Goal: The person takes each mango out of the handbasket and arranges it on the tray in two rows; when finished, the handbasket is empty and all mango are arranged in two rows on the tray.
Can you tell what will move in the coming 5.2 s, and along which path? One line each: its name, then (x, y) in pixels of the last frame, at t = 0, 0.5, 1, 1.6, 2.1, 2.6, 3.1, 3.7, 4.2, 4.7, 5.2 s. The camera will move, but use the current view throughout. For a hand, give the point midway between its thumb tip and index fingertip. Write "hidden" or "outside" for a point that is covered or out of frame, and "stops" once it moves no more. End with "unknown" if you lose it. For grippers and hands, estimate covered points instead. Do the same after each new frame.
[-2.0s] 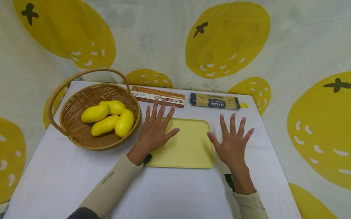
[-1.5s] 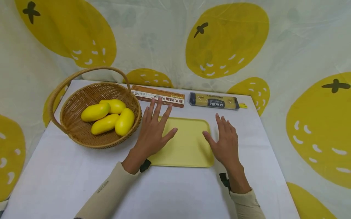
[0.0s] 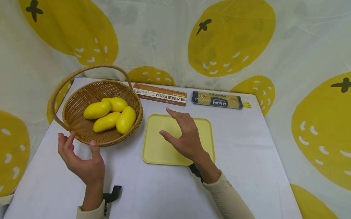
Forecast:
yellow mango: (97, 110) (97, 110) (97, 110) (97, 110) (97, 110) (96, 110) (95, 112) (95, 112) (100, 114) (119, 110) (145, 101)
left hand: (85, 137) (90, 135) (92, 136) (93, 137) (95, 138) (96, 138) (95, 138) (94, 137) (94, 136) (92, 134) (91, 133)
right hand: (167, 122) (148, 120) (122, 114) (103, 110) (98, 106) (99, 109) (97, 112) (98, 112) (106, 116) (127, 116) (156, 113)

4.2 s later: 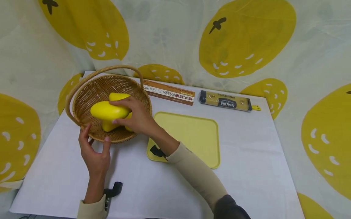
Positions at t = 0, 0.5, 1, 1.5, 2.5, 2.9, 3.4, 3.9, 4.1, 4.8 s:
yellow mango: (110, 111) (129, 109) (157, 103) (172, 106) (167, 110) stops
right hand: (114, 112) (135, 113) (163, 112) (179, 113) (173, 118) (172, 115) (156, 106) (132, 104) (129, 107) (127, 113)

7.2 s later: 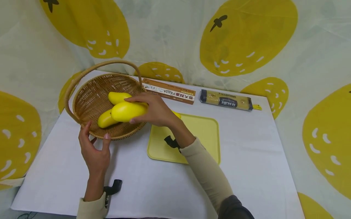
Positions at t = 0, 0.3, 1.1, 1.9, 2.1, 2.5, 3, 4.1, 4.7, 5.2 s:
yellow mango: (129, 111) (139, 108) (177, 112) (197, 119) stops
right hand: (131, 111) (140, 107) (181, 111) (200, 118) (201, 119) (200, 118) (201, 115) (160, 106) (133, 106) (113, 111)

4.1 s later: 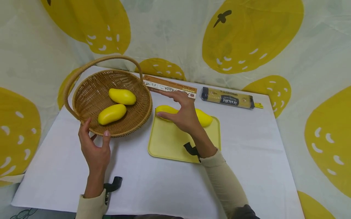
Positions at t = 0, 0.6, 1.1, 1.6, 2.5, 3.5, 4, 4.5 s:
right hand: (162, 103) (134, 103) (114, 108) (109, 109) (112, 114) (110, 118) (114, 116) (119, 111)

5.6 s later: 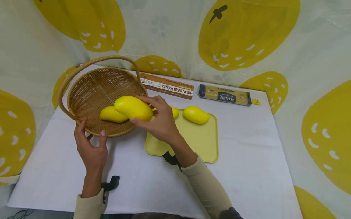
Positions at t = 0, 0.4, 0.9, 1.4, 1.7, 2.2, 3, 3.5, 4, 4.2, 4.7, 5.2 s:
yellow mango: (133, 109) (147, 112) (160, 116) (165, 125) (164, 129) (161, 130) (167, 129) stops
right hand: (136, 109) (150, 112) (164, 115) (168, 125) (166, 129) (164, 131) (162, 126) (142, 117) (120, 113) (115, 112) (108, 112) (106, 112)

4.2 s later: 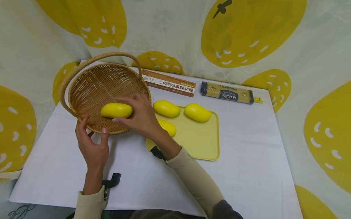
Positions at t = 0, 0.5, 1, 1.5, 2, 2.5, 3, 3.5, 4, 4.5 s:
yellow mango: (116, 110) (116, 110) (116, 110) (111, 110) (113, 114) (111, 114) (112, 112) (120, 112) (127, 113) (140, 116)
right hand: (116, 109) (109, 109) (107, 109) (110, 110) (113, 113) (109, 113) (110, 110) (119, 109) (126, 110) (141, 115)

